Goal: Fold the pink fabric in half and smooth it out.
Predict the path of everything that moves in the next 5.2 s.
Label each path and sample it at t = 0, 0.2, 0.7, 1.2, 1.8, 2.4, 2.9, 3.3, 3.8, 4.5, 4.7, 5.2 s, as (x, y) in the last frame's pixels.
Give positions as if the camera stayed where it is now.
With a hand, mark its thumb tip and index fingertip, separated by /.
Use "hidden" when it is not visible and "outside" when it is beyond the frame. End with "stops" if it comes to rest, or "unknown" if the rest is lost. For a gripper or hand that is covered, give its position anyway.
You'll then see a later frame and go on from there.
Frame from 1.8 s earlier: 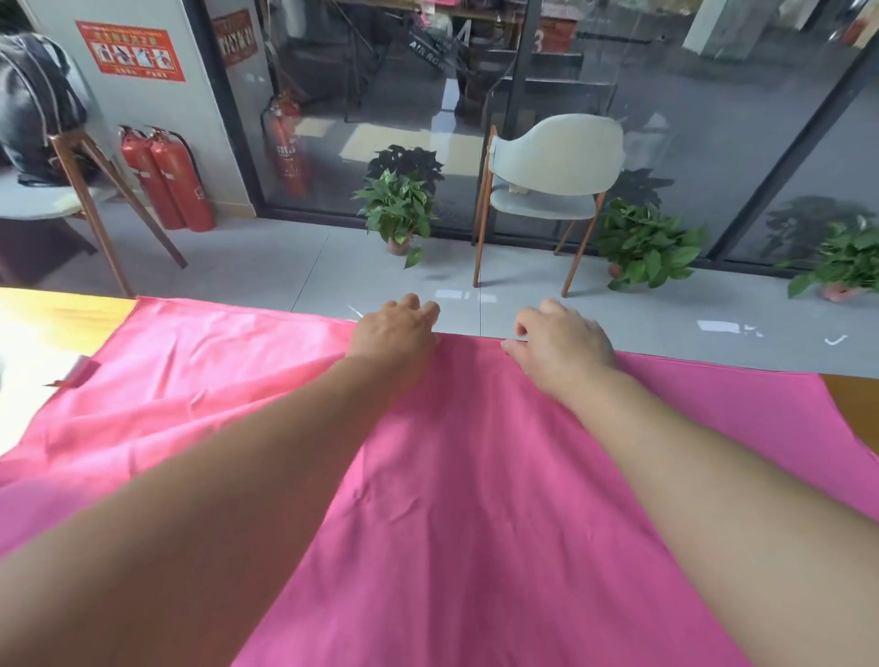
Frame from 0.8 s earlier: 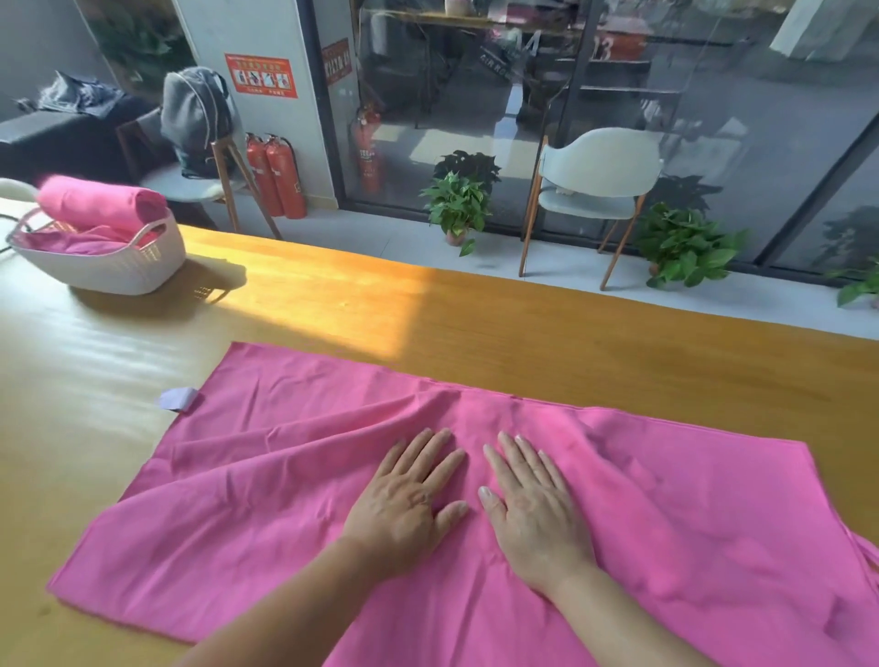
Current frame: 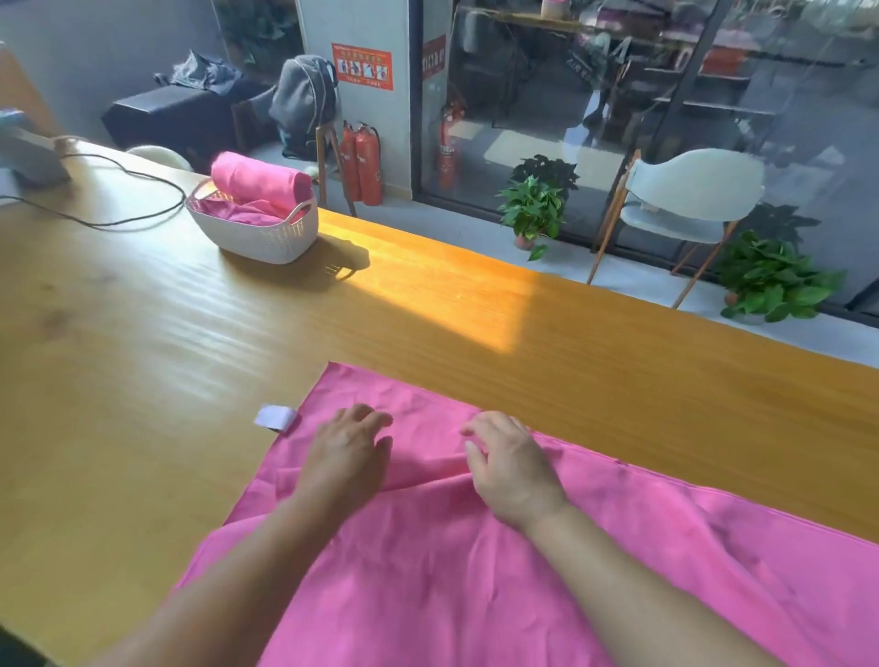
pink fabric: (549, 571) (471, 552) (384, 512) (371, 498) (362, 517) (383, 509) (436, 518) (449, 524) (489, 529) (529, 566) (552, 571) (594, 597)
left hand: (389, 433)/(392, 413) (325, 466)/(321, 460) (280, 369)/(280, 375) (267, 452)/(248, 475) (205, 492)/(197, 547) (266, 460)/(273, 439) (320, 459)/(305, 421) (380, 371)/(384, 356) (437, 415)/(427, 377) (505, 475)/(486, 422) (511, 470)/(494, 421) (683, 554)/(643, 480)
right hand: (471, 442)/(461, 435) (380, 443)/(377, 425) (321, 377)/(332, 389) (333, 358)/(339, 366) (320, 362)/(338, 369) (297, 401)/(296, 380) (410, 390)/(419, 361) (448, 401)/(461, 407) (437, 472)/(439, 433) (559, 498)/(568, 446) (627, 495)/(634, 453) (871, 637)/(860, 635)

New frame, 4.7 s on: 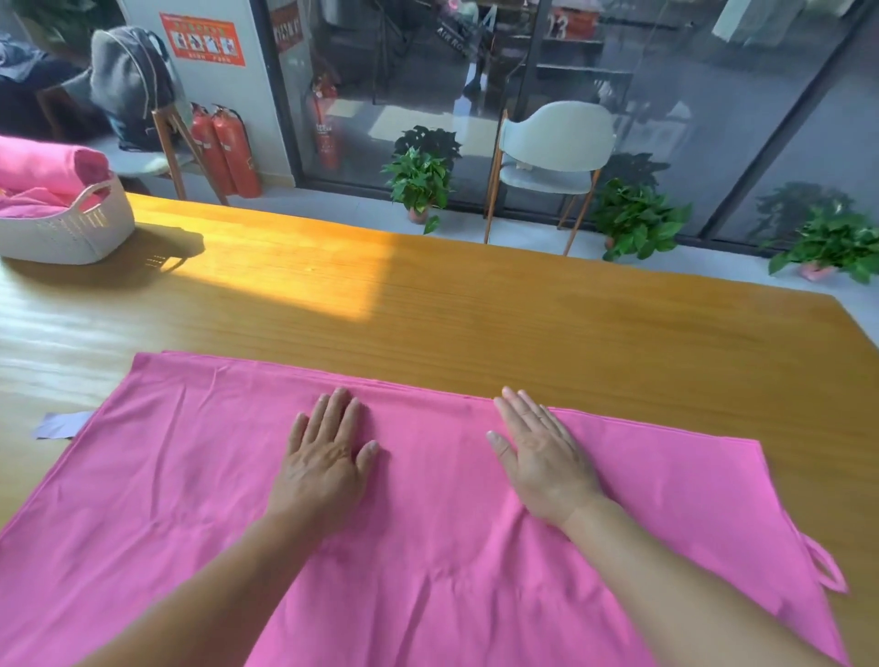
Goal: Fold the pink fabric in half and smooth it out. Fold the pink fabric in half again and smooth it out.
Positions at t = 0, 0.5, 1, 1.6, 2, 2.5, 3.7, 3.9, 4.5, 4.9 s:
pink fabric: (426, 523) (467, 537) (533, 552) (528, 550) (526, 515) (516, 514) (520, 500) (543, 518) (538, 537) (473, 547)
left hand: (372, 432)/(354, 385) (542, 473)/(508, 413) (576, 474)/(538, 413) (591, 487)/(539, 414) (575, 451)/(530, 395) (537, 401)/(534, 400) (620, 447)/(581, 384) (618, 448)/(580, 387) (663, 572)/(630, 486) (586, 571)/(558, 495)
right hand: (491, 430)/(498, 388) (703, 504)/(694, 505) (754, 586)/(766, 576) (812, 480)/(808, 483) (770, 431)/(764, 430) (738, 440)/(737, 441) (674, 428)/(701, 393) (624, 513)/(638, 461) (740, 616)/(763, 555) (605, 533)/(614, 476)

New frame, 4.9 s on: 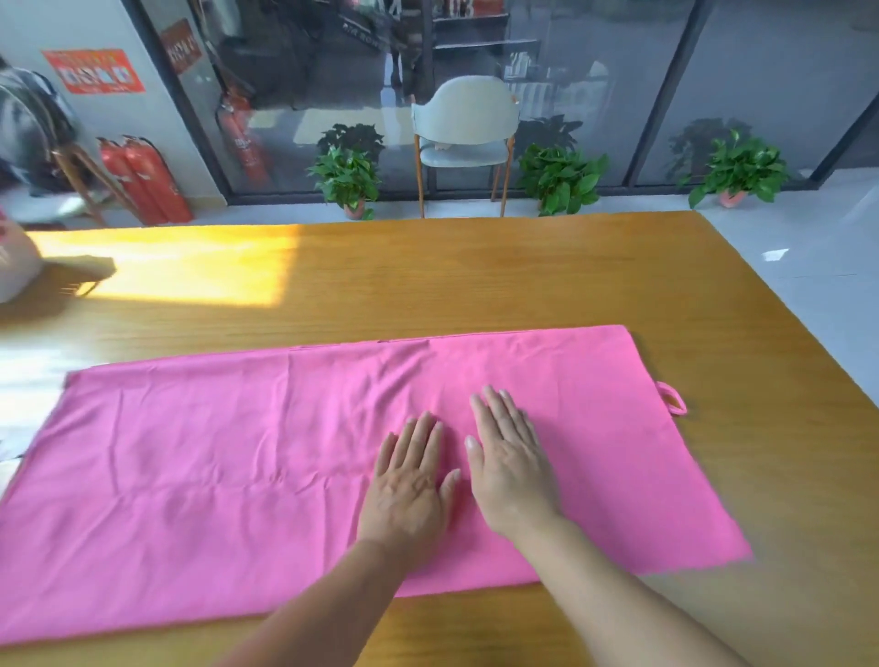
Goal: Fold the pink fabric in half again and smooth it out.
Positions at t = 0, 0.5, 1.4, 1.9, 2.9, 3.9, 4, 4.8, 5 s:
pink fabric: (364, 468) (341, 467) (338, 457) (338, 391) (338, 371) (322, 380) (319, 380) (214, 406) (194, 410)
left hand: (456, 464)/(436, 413) (267, 492)/(240, 444) (291, 554)/(289, 547) (278, 355)/(283, 360) (257, 330)/(254, 313) (223, 371)/(177, 343) (220, 375)/(177, 342) (45, 396)/(21, 397) (46, 392)/(23, 396)
right hand: (472, 432)/(477, 386) (416, 459)/(433, 411) (402, 526)/(412, 532) (389, 337)/(398, 345) (402, 325)/(409, 312) (338, 364)/(350, 324) (341, 368)/(351, 326) (52, 369)/(72, 357) (61, 375)/(80, 371)

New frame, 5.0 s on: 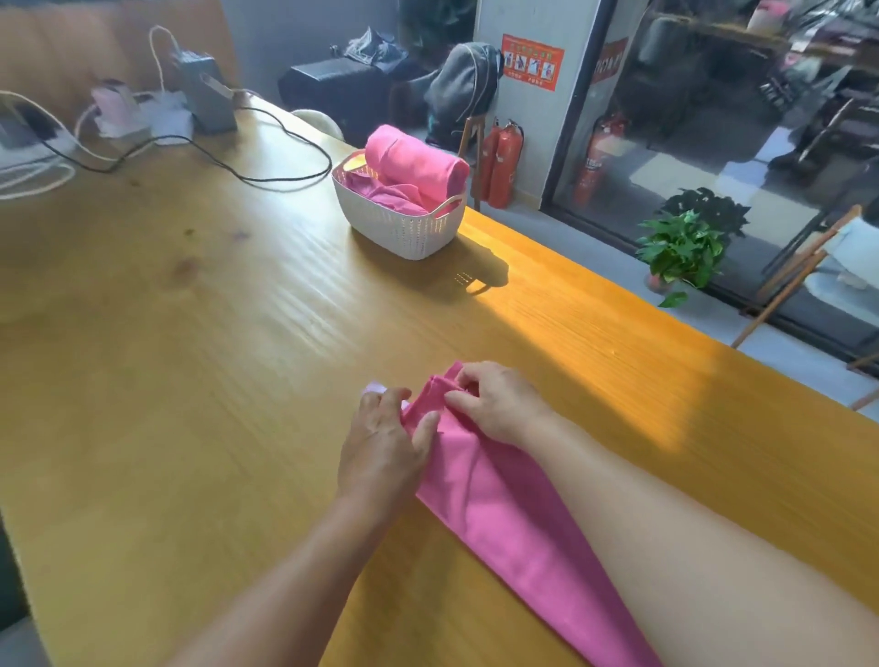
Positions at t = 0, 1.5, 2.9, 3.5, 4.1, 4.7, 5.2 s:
pink fabric: (543, 543) (524, 505) (634, 559) (671, 609) outside outside outside
left hand: (432, 411)/(408, 393) (374, 370)/(349, 384) (458, 374)/(445, 332) (515, 427)/(494, 373) (736, 604)/(695, 507) outside/(861, 644) outside
right hand: (444, 391)/(454, 393) (431, 349)/(429, 332) (504, 448)/(533, 402) (703, 562)/(740, 515) outside/(849, 618) outside outside

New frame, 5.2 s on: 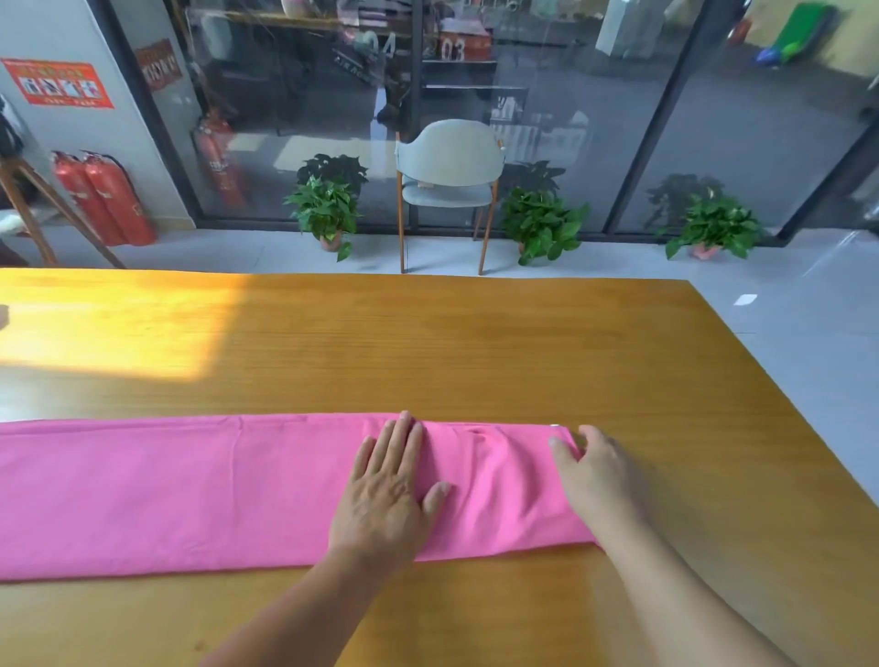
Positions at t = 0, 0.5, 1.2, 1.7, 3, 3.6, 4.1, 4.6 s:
pink fabric: (288, 492) (299, 488) (297, 482) (299, 480) (209, 483) (179, 420) (135, 492) (126, 556)
left hand: (445, 478)/(412, 414) (457, 483)/(412, 413) (436, 454)/(417, 402) (450, 460)/(424, 405) (87, 468)/(125, 421) (63, 524)/(97, 506) (74, 561)/(116, 482) outside/(121, 594)
right hand: (556, 435)/(570, 439) (570, 415)/(564, 430) (457, 451)/(469, 404) (469, 456)/(483, 409) (231, 451)/(312, 433) (176, 375)/(247, 339) (158, 421)/(191, 383) (128, 633)/(154, 570)

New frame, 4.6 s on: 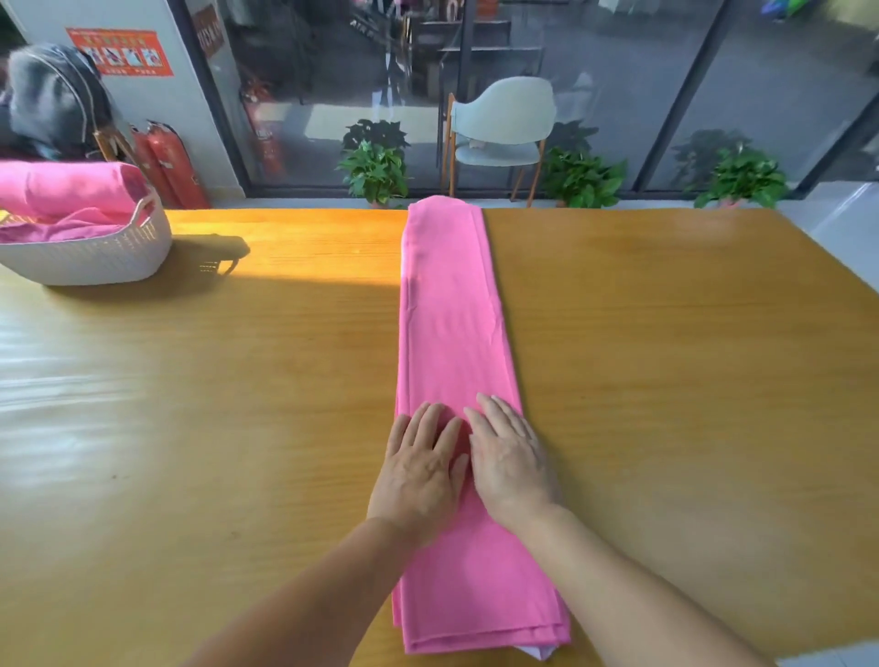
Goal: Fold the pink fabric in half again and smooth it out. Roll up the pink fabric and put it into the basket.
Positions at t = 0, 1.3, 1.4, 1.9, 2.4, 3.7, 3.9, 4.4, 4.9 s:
pink fabric: (460, 385) (466, 458) (466, 460) (461, 444) (460, 426) (463, 397) (464, 398) (466, 382) (462, 370)
left hand: (462, 447)/(459, 411) outside/(493, 630) (475, 665)/(481, 634) (482, 630)/(466, 584) (453, 561)/(436, 585) (440, 529)/(444, 526) (436, 549)/(465, 532) (447, 514)/(457, 515) (440, 555)/(458, 538)
right hand: (475, 432)/(469, 400) outside/(484, 600) outside/(486, 623) (521, 603)/(523, 605) (509, 588)/(517, 570) (511, 535)/(524, 540) (521, 544)/(520, 560) (515, 527)/(507, 512) (505, 490)/(493, 492)

